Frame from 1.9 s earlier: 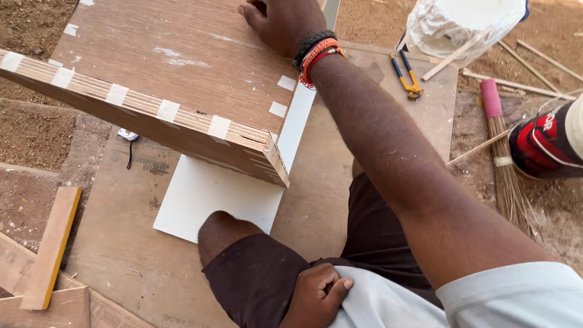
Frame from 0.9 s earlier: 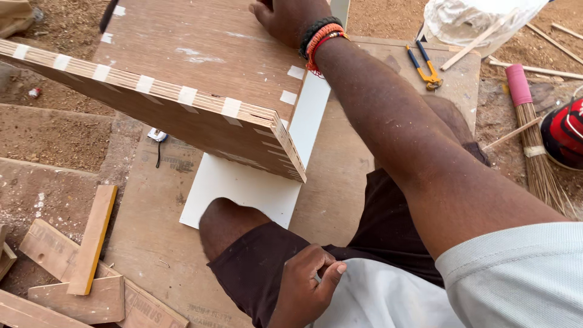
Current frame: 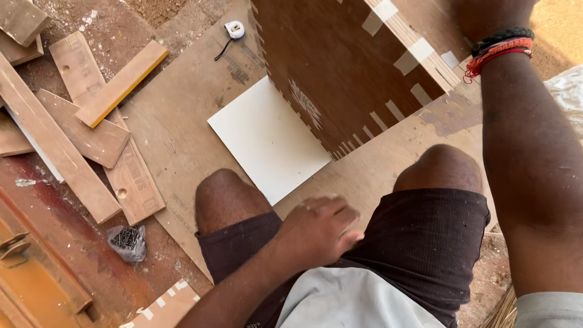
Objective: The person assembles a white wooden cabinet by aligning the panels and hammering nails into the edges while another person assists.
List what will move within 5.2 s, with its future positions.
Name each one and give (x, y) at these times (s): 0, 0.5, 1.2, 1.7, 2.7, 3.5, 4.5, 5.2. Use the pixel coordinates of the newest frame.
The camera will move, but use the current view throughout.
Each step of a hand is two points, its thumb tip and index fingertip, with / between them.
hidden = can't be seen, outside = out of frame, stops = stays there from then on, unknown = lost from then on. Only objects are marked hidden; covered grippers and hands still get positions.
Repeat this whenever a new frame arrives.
loose plywood panel with white face and taped edges: (337, 68) (315, 39) (327, 23) (319, 2) (311, 38) (240, 112) (103, 170) (95, 167)
left hand: (364, 242)/(355, 223) (467, 114)/(435, 49) (457, 105)/(425, 49) (465, 102)/(427, 54) (467, 99)/(424, 45) (308, 183)/(218, 157) (159, 247)/(51, 241) (137, 233)/(48, 215)

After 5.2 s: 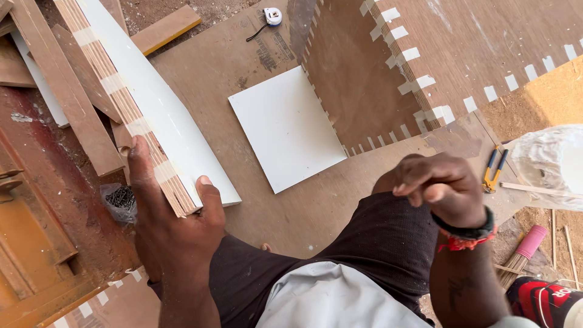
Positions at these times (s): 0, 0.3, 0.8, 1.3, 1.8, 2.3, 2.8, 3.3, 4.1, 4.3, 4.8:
loose plywood panel with white face and taped edges: (150, 114) (148, 118) (141, 151) (125, 147) (131, 117) (124, 101) (140, 103) (185, 109) (116, 96) (111, 108) (97, 141)
partly assembled white and plywood cabinet: (414, 64) (414, 64) (414, 64) (416, 63) (407, 49) (399, 34) (396, 54) (424, 93) (399, 64) (391, 57) (393, 93)
left hand: (200, 183)/(137, 146) (176, 168)/(98, 127) (182, 211)/(104, 190) (168, 226)/(81, 213) (168, 215)/(88, 185) (157, 193)/(73, 155) (174, 177)/(102, 135) (185, 174)/(138, 140) (146, 162)/(69, 129) (150, 164)/(74, 129) (136, 180)/(61, 164)
right hand: (421, 197)/(399, 193) (370, 208)/(365, 194) (393, 164)/(406, 153) (432, 120)/(430, 144) (418, 78)/(418, 108) outside (380, 80)/(389, 72) (446, 108)/(467, 82) (381, 115)/(395, 109) (377, 110)/(397, 112) (376, 156)/(394, 157)

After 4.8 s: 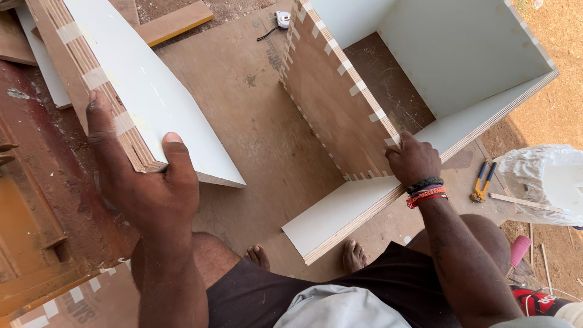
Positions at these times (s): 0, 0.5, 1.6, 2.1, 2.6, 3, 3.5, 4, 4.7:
loose plywood panel with white face and taped edges: (137, 91) (190, 94) (224, 85) (245, 116) (264, 139) (250, 101) (251, 106) (267, 78) (276, 98)
partly assembled white and plywood cabinet: (401, 91) (388, 129) (394, 122) (394, 122) (394, 122) (394, 122) (367, 97) (376, 71) (395, 94)
left hand: (167, 139)/(101, 108) (263, 156)/(202, 106) (199, 24)/(184, 29) unknown
right hand: (384, 149)/(401, 151) (386, 154)/(405, 152) (337, 168)/(359, 139) (298, 190)/(303, 175) (300, 215)/(307, 201) (388, 171)/(419, 153) (393, 158)/(406, 157) (416, 127)/(429, 127) (441, 132)/(464, 122)

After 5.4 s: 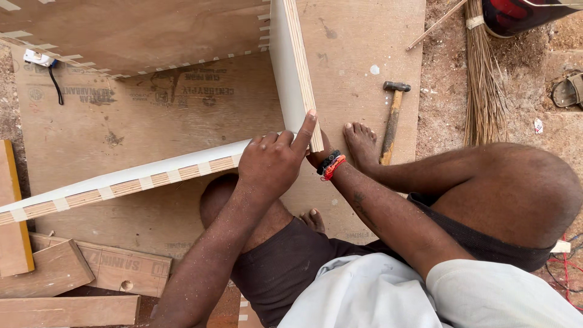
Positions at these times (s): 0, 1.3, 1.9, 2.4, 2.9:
loose plywood panel with white face and taped edges: (146, 180) (181, 163) (187, 152) (135, 173) (199, 148)
left hand: (301, 147)/(309, 112) (307, 154)/(325, 123) (306, 153)/(321, 116) (306, 149)/(324, 119) (306, 154)/(317, 121)
right hand: (297, 131)/(294, 126) (305, 105)/(288, 102) (316, 136)/(304, 146) (416, 47)/(430, 47) (407, 12)/outside

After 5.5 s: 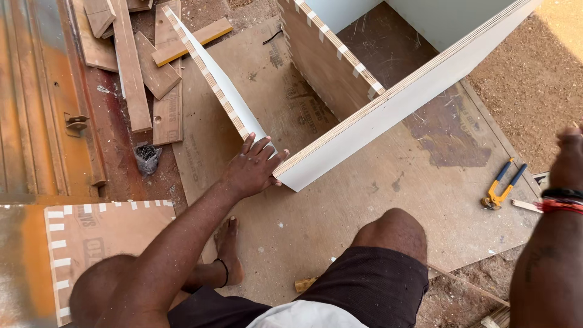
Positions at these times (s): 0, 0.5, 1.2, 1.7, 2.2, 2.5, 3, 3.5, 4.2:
loose plywood panel with white face and taped edges: (219, 87) (229, 96) (211, 100) (198, 103) (199, 114) (211, 122) (226, 149) (254, 182) (261, 185)
left hand: (281, 185)/(287, 148) (283, 189)/(283, 161) (259, 178)/(264, 155) (234, 173)/(240, 173) (238, 173)/(244, 172) (240, 182)/(247, 179) (291, 208)/(293, 202) (353, 216)/(353, 212) (351, 201)/(344, 186)

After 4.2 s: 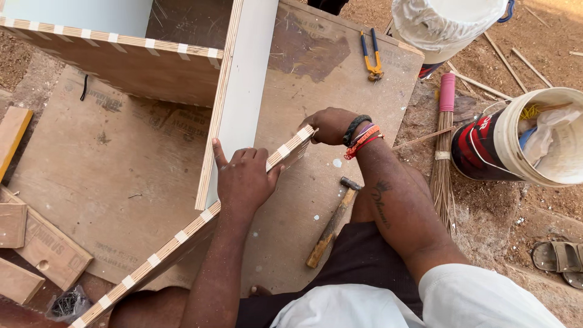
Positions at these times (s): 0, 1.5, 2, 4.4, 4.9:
loose plywood panel with white face and taped edges: (191, 232) (392, 58) (389, 14) hidden hidden
partly assembled white and plywood cabinet: (155, 50) (155, 50) (155, 50) (122, 20) (114, 22)
left hand: (278, 169)/(261, 163) (308, 43)/(293, 28) (235, 112)/(194, 92) (226, 124)/(212, 128) (226, 126)/(211, 131)
right hand: (313, 139)/(304, 133) (502, 53)/(473, 38) (481, 27)/(480, 25) unknown

